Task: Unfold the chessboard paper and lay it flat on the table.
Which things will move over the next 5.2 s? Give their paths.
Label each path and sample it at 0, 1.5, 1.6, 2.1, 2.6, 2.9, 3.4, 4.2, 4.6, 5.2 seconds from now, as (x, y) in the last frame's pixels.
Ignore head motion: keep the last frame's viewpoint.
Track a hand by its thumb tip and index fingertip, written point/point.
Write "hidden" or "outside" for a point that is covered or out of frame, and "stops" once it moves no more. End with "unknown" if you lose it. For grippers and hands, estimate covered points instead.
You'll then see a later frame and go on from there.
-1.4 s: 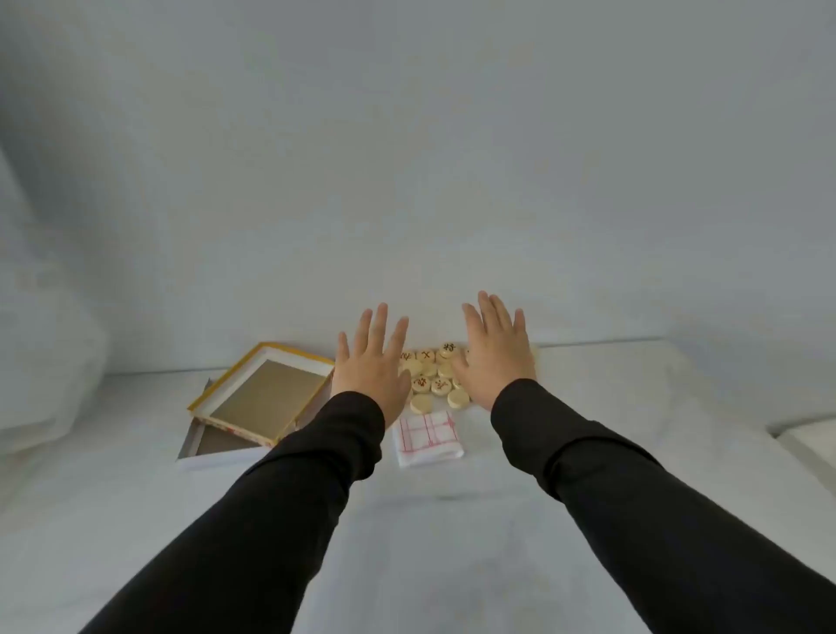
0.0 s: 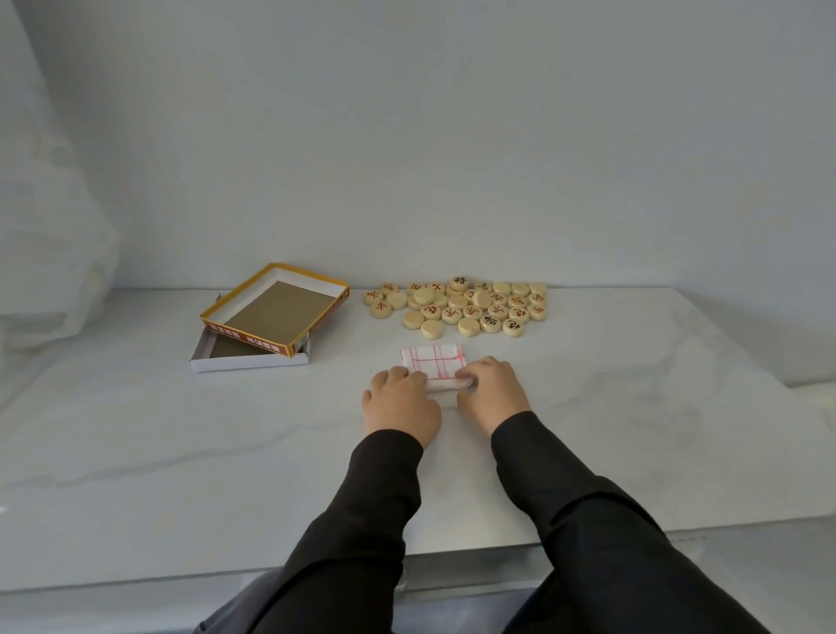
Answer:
white chessboard paper with red grid: (435, 366) (456, 356) (459, 350) (448, 369) (434, 412) (430, 411) (426, 396) (399, 396) (410, 416) (408, 401)
left hand: (423, 393)/(421, 368) (423, 346)/(415, 327) (428, 352)/(426, 341) (398, 355)/(396, 344) (395, 382)/(386, 380) (401, 382)/(392, 371) (403, 354)/(411, 349) (314, 324)/(328, 319) (380, 355)/(390, 353) (410, 411)/(400, 357)
right hand: (465, 384)/(456, 366) (482, 313)/(474, 305) (489, 310)/(479, 299) (513, 334)/(514, 321) (428, 390)/(423, 366) (426, 387)/(424, 366) (431, 378)/(439, 361) (430, 354)/(421, 356) (435, 370)/(439, 356) (438, 440)/(428, 375)

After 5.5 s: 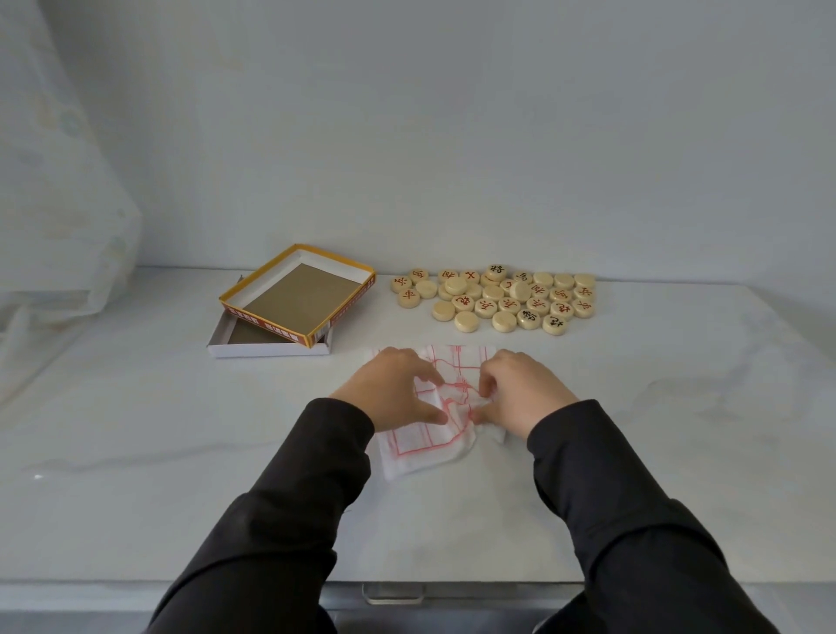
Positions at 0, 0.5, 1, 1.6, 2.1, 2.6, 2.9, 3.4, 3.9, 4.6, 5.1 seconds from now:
white chessboard paper with red grid: (441, 408) (444, 400) (450, 400) (450, 398) (449, 394) (464, 378) (473, 361) (456, 356) (434, 371) (447, 378) (451, 368)
left hand: (451, 411)/(447, 377) (468, 415)/(450, 353) (445, 376)/(453, 348) (428, 334)/(438, 329) (404, 317)/(423, 335) (370, 267)/(423, 282) (437, 340)/(443, 334) (405, 325)/(412, 335) (386, 341)/(389, 347) (386, 336)/(388, 350) (383, 342)/(386, 354)
right hand: (466, 406)/(479, 395) (484, 378)/(490, 398) (482, 364)/(489, 385) (530, 359)/(487, 351) (490, 334)/(491, 337) (540, 283)/(532, 288) (550, 291)/(541, 290) (544, 307)/(570, 277) (461, 393)/(472, 360) (461, 388)/(472, 370) (417, 433)/(439, 411)

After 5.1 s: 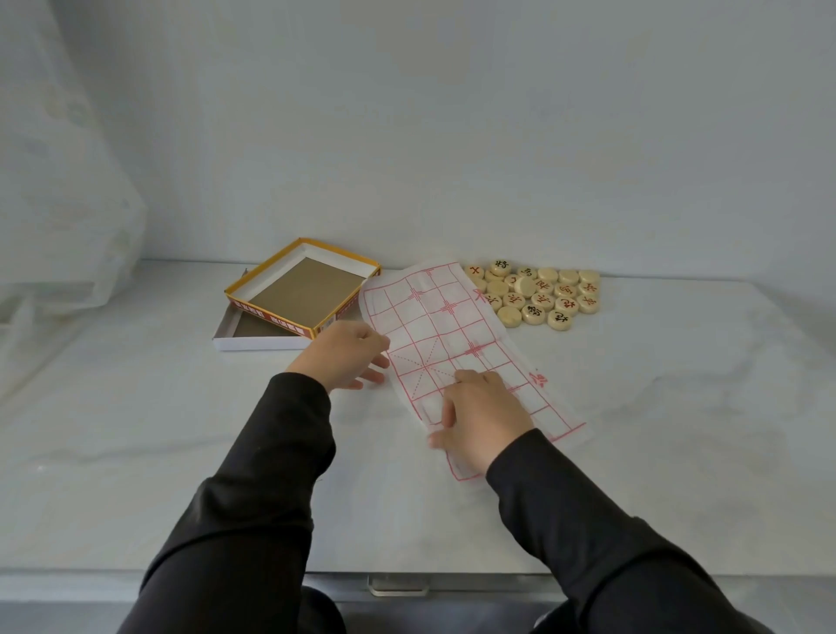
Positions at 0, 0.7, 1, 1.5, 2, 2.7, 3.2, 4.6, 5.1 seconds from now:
white chessboard paper with red grid: (457, 362) (456, 374) (496, 341) (505, 365) (498, 396) (505, 441) (515, 453) (480, 431) (480, 431)
left hand: (389, 336)/(392, 347) (366, 308)/(347, 258) (456, 360)/(412, 295) (451, 415)/(419, 339) (418, 443)/(402, 360) (464, 414)/(450, 346) (462, 466)/(449, 380) (422, 390)/(407, 336) (435, 377)/(409, 334)
right hand: (423, 427)/(445, 405) (486, 326)/(477, 329) (555, 316)/(523, 308) (612, 378)/(608, 390) (646, 375)/(666, 360) (523, 445)/(551, 381) (542, 416)/(576, 354) (425, 285)/(417, 261) (435, 291)/(423, 272)

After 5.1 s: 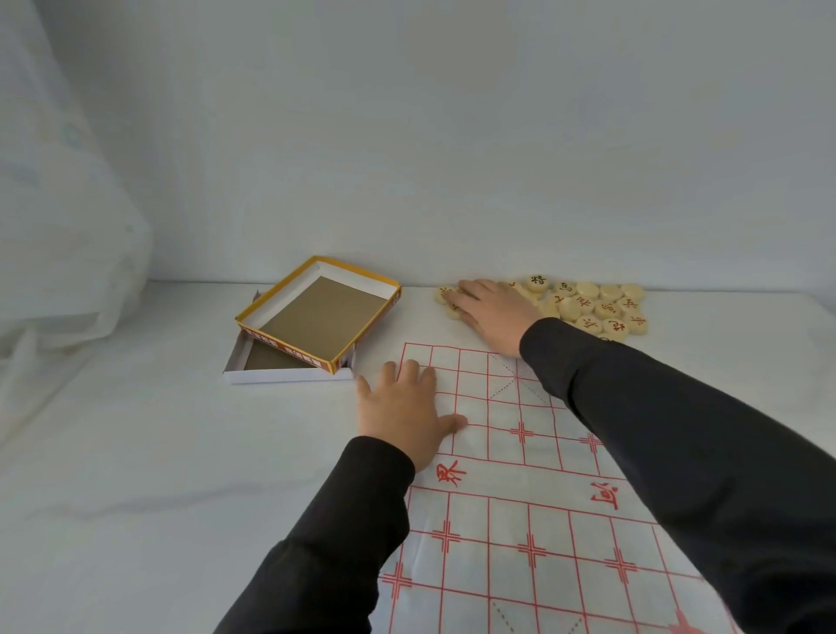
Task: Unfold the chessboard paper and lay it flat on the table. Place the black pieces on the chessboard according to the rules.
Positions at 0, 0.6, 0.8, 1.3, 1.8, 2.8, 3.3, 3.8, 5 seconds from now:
white chessboard paper with red grid: (525, 484) (525, 484) (525, 484) (525, 484) (514, 458) (495, 420) (484, 417) (493, 416) (481, 381)
pile of round wooden chess pieces: (568, 307) (606, 309) (601, 318) (662, 311) (674, 327) (683, 321) stops
left hand: (466, 412)/(434, 362) (464, 407)/(431, 353) (463, 409)/(436, 353) (456, 400)/(426, 352) (454, 383)/(424, 343) (477, 399)/(442, 345) (467, 401)/(430, 346) (515, 423)/(480, 356) (583, 431)/(553, 352)
right hand: (461, 311)/(446, 290) (480, 291)/(469, 268) (445, 308)/(434, 305) (561, 309)/(523, 285) (533, 345)/(525, 318) (581, 311)/(570, 296) (611, 357)/(595, 331) (633, 353)/(628, 322) (608, 390)/(627, 350)

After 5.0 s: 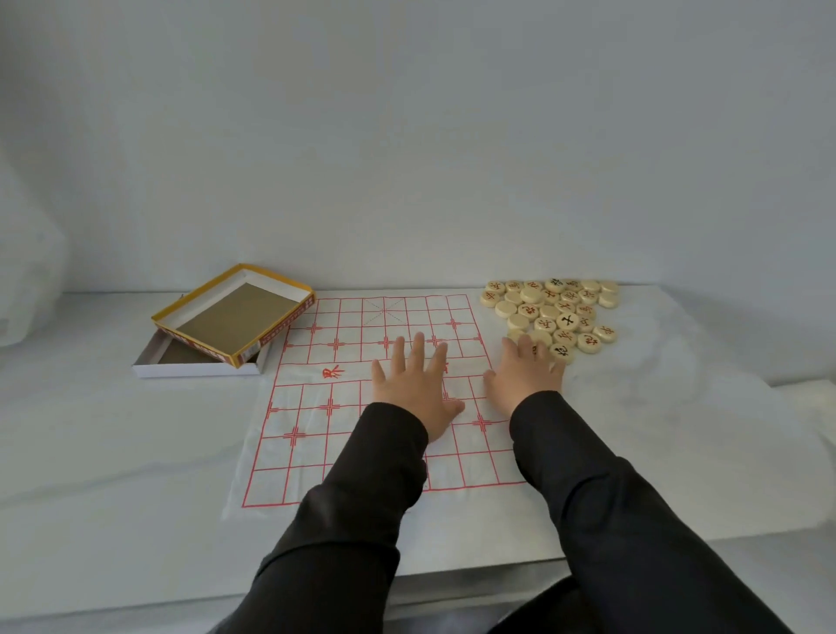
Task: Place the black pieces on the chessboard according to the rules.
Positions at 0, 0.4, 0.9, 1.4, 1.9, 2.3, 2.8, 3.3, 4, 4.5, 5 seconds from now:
round wooden piece, black character: hidden (517, 339) (514, 341) (528, 357) stops
round wooden piece, black character: hidden hidden hidden (541, 334) (552, 353) (562, 369) stops
round wooden piece, black character: hidden (518, 321) (518, 321) (518, 321) (534, 320) (549, 320) (563, 357) (575, 374) stops
round wooden piece, black advisor character: hidden hidden hidden hidden hidden hidden (546, 338) (546, 338) (542, 332) (567, 354) (567, 354)
left hand: (465, 398)/(442, 335) (488, 430)/(464, 365) (490, 428)/(466, 364) (494, 393)/(476, 351) (494, 375)/(476, 337) (500, 368)/(488, 331) (521, 371)/(522, 339) (527, 368)/(533, 350) stops
right hand: (492, 366)/(509, 333) (524, 351)/(534, 317) (509, 339)/(521, 336) (524, 336)/(531, 337) (507, 317)/(520, 317) (543, 324)/(539, 314) (560, 355)/(562, 344) (582, 364)/(572, 343) (537, 333)/(548, 343) (571, 342)/(570, 356) (614, 358)/(595, 323)

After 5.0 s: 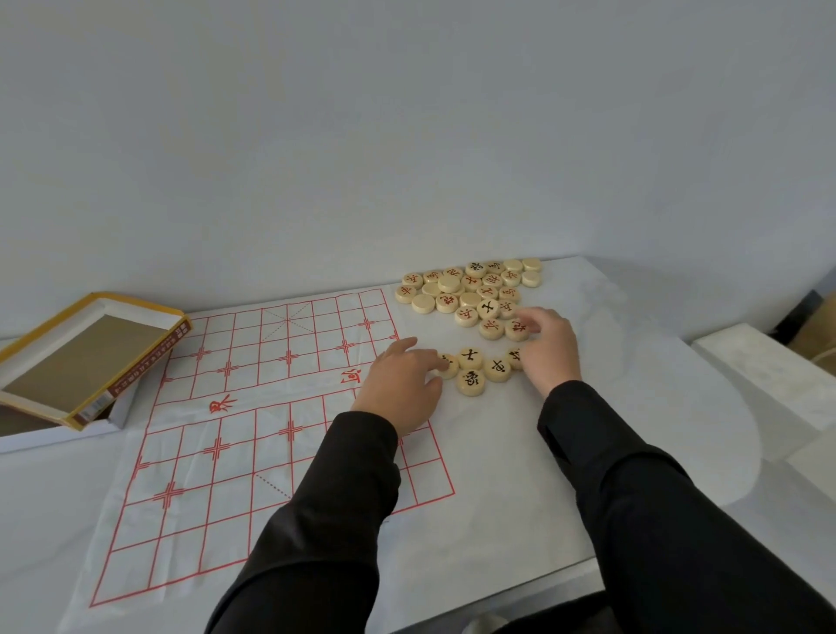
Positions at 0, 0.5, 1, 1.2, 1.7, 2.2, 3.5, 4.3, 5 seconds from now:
round wooden piece, black character: (423, 303) (423, 303) (423, 303) (423, 303) (427, 300) (427, 306) (450, 350) stops
round wooden piece, red character: (491, 328) (481, 330) (471, 333) (471, 333) (471, 333) (471, 333) (471, 333) hidden hidden
left hand: (438, 369)/(447, 353) (441, 368)/(448, 346) (446, 350)/(446, 326) (431, 349)/(429, 327) (422, 327)/(427, 297) (430, 327)/(426, 312) (432, 327)/(444, 329) (408, 320)/(414, 276) (409, 313)/(433, 286)
right hand: (537, 343)/(514, 308) (506, 339)/(483, 317) (488, 333)/(476, 296) (498, 320)/(481, 287) (488, 309)/(466, 287) (478, 312)/(461, 288) (499, 319)/(479, 319) (480, 312)/(452, 281) (488, 292)/(466, 268)

